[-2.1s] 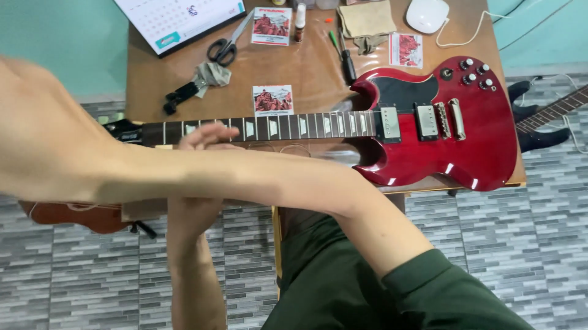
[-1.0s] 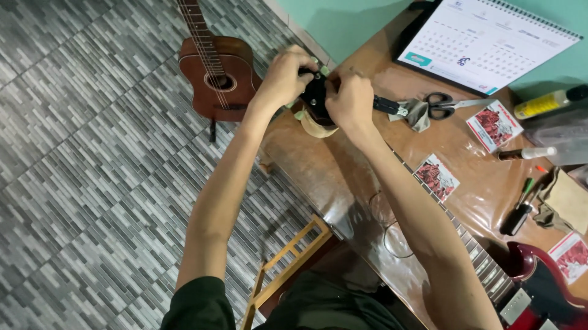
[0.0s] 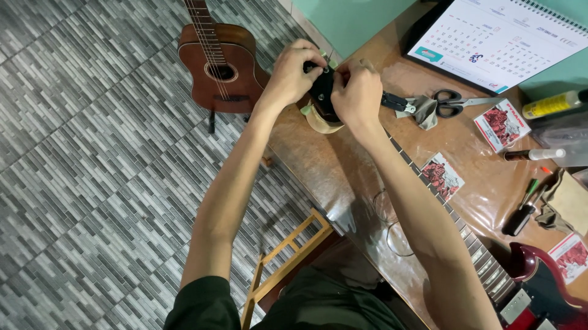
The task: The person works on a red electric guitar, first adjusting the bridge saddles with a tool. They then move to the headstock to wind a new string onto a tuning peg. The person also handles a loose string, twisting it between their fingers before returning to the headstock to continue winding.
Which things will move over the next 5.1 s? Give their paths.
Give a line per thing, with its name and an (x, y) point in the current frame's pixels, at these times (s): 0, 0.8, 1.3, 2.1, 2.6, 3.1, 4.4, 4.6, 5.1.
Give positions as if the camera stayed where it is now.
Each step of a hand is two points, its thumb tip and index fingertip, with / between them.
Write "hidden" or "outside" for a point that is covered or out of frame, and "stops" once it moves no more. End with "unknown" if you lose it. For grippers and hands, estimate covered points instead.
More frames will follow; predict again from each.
thin metal guitar string: (330, 65) (331, 66) (333, 73) (333, 67) (331, 68) (329, 68) (345, 93) (345, 95) (345, 89)
left hand: (323, 69)/(325, 69) (322, 70)/(326, 66) (332, 76)/(329, 73) (321, 71)/(329, 56) (325, 70)/(325, 67) (320, 70)/(327, 67) (328, 73)/(333, 64) (329, 75)/(334, 74) (327, 74)/(333, 78)
right hand: (344, 76)/(340, 75) (342, 75)/(342, 80) (342, 80)/(335, 77) (343, 78)/(340, 79) (340, 76)/(338, 78) (341, 74)/(338, 78) (357, 106)/(359, 110) (357, 113)/(358, 114) (362, 105)/(361, 110)

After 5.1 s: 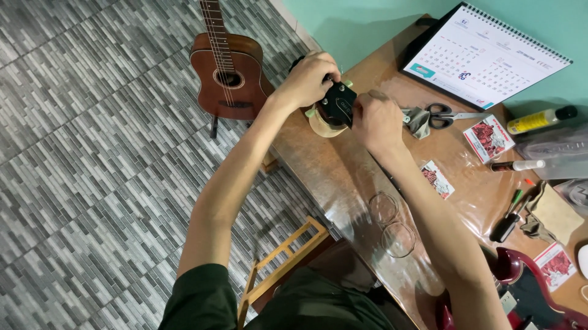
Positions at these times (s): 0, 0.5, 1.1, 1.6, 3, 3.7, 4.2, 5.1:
thin metal guitar string: (347, 93) (346, 91) (338, 80) (337, 81) (344, 84) (348, 89) (344, 87) (344, 84)
left hand: (331, 80)/(337, 83) (333, 79)/(333, 82) (329, 78)/(334, 73) (328, 77)/(333, 73) (345, 76)/(331, 61) (348, 72)/(346, 61) (351, 72)/(346, 66) (344, 80)/(331, 67)
right hand: (362, 109)/(361, 113) (360, 105)/(358, 108) (345, 92)/(343, 92) (346, 91)/(347, 92) (348, 94)/(351, 96) (348, 93)/(350, 98) (349, 92)/(349, 95) (346, 90)/(348, 93)

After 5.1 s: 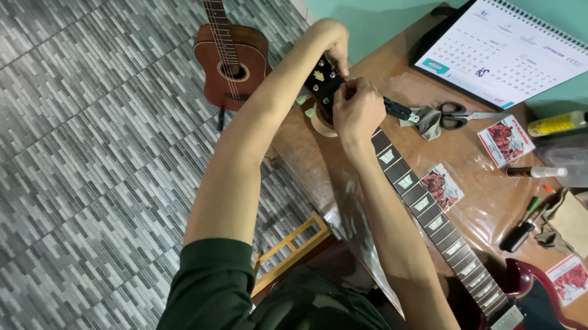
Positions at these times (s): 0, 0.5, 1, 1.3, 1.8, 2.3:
thin metal guitar string: (345, 80) (346, 77) (347, 80) (345, 80) (334, 75) (335, 78)
left hand: (347, 75)/(333, 60) (348, 75)/(335, 69) (350, 68)/(347, 69) (350, 77)/(341, 64) (327, 64)/(334, 65) (332, 76)/(329, 78)
right hand: (347, 87)/(348, 90) (353, 88)/(349, 92) (355, 94)/(355, 102) (350, 95)/(353, 101) (347, 92)/(348, 97) (339, 87)/(339, 87)

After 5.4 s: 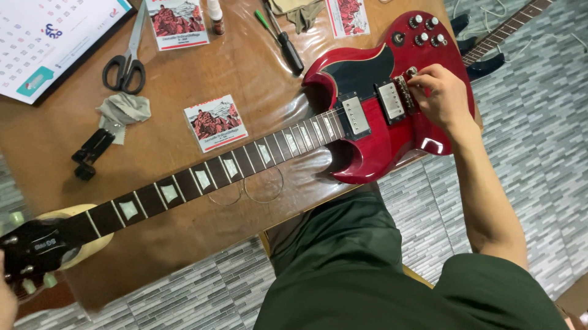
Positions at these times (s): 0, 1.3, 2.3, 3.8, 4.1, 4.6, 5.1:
thin metal guitar string: (216, 163) outside outside outside outside outside (7, 247)
left hand: outside/(11, 243) outside outside outside outside outside outside
right hand: (411, 88)/(411, 82) (6, 246)/(16, 240) (9, 241)/(12, 241) (2, 250)/(9, 250) (2, 247)/(8, 247) (1, 239)/(19, 233) (16, 251)/(7, 255)

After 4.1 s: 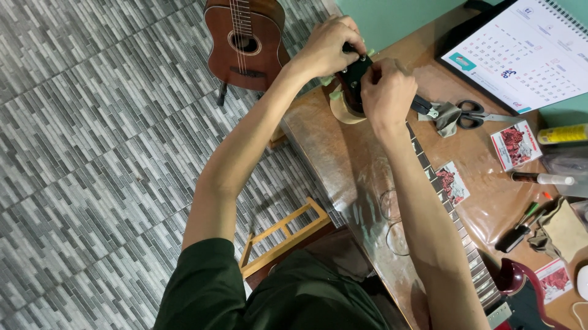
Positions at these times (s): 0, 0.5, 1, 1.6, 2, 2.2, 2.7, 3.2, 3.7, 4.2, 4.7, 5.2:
black string winder: (423, 106) (423, 106) (423, 106) (423, 106) (423, 106) (423, 106) (423, 106) (423, 106) (423, 106) (423, 106) (430, 75) (400, 47)
thin metal guitar string: (369, 59) (372, 58) (381, 76) (377, 69) (376, 69) (374, 64) (373, 66) (375, 66) (377, 70) (386, 86) stops
right hand: (377, 71)/(375, 74) (378, 67)/(379, 76) (389, 87)/(383, 80) (390, 86)/(393, 85) (384, 87)/(388, 86) (391, 91)/(387, 87) (391, 92)/(386, 84) (387, 83)/(385, 83) (391, 84)/(384, 76) (463, 89)/(457, 81) (431, 91)/(427, 74) (415, 63)/(398, 45)

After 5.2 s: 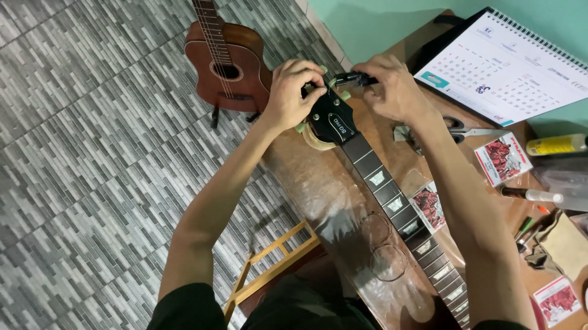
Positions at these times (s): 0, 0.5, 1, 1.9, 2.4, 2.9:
black string winder: (354, 79) (342, 72) (334, 83) (344, 79) (335, 77) (338, 81)
left hand: (326, 90)/(319, 88) (326, 91)/(321, 89) (309, 88)/(320, 90) stops
right hand: (373, 92)/(355, 74) (336, 53)/(349, 68) (332, 70)/(345, 90) (341, 63)/(359, 84) (329, 52)/(346, 72) (339, 65)/(357, 83)

